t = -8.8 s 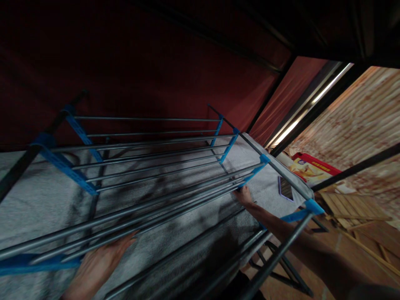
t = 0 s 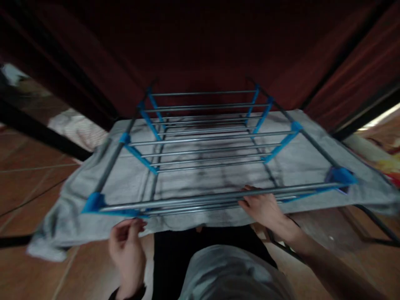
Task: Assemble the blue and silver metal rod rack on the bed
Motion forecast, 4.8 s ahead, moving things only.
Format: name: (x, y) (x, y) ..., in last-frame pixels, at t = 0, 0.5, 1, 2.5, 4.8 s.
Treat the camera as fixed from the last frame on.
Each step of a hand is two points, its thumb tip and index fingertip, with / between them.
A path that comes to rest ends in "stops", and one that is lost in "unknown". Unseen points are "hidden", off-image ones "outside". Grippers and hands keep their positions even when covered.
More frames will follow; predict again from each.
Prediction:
left hand: (135, 224)/(136, 219) (144, 215)/(147, 212) (136, 206)/(145, 205) (137, 206)/(134, 203) (135, 196)/(137, 205)
right hand: (239, 199)/(242, 202) (242, 199)/(245, 197) (248, 202)/(236, 202) (189, 208)/(184, 206) (121, 219)/(128, 208)

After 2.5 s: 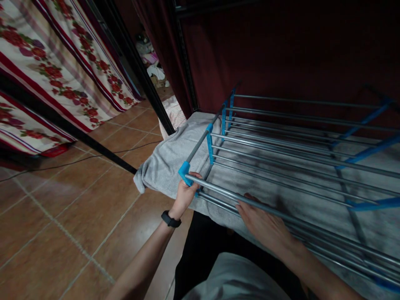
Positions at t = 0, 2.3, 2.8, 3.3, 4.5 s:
blue and silver metal rod rack: (275, 167) (270, 161) (271, 161) (272, 159) (275, 164)
silver metal rod: (272, 227) (263, 218) (265, 223) (265, 225) (271, 221)
left hand: (202, 182)/(201, 179) (199, 173)/(198, 181) unknown
right hand: (243, 208)/(238, 203) (190, 186)/(194, 181) (191, 185)/(195, 181) (191, 185)/(192, 177) (255, 219)/(250, 211)

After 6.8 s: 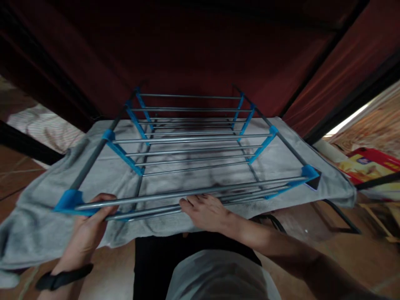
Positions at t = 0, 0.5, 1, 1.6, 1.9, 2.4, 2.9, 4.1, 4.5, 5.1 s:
silver metal rod: (203, 207) (203, 210) (202, 210) (198, 211) (198, 211) (194, 213) (206, 212) stops
right hand: (190, 211)/(184, 207) (186, 211)/(185, 207) (187, 213)/(183, 207) (188, 215)/(183, 205) (188, 215)/(184, 205) (186, 221)/(172, 211) (195, 222)/(181, 219) (196, 254)/(184, 244) (212, 154)/(208, 158) (185, 174)/(183, 175)

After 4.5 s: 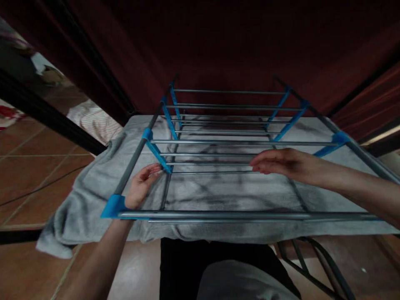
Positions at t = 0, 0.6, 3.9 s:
left hand: (161, 175)/(158, 167) (173, 177)/(172, 175) (243, 171)/(249, 169)
right hand: (259, 164)/(251, 167) (212, 176)/(209, 176) (287, 176)/(285, 168)

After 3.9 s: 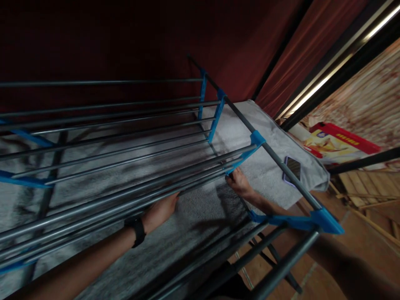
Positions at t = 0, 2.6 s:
blue and silver metal rod rack: (150, 183) (138, 196)
left hand: (179, 196)/(187, 188) outside
right hand: (229, 178)/(226, 170) (184, 255)/(185, 246)

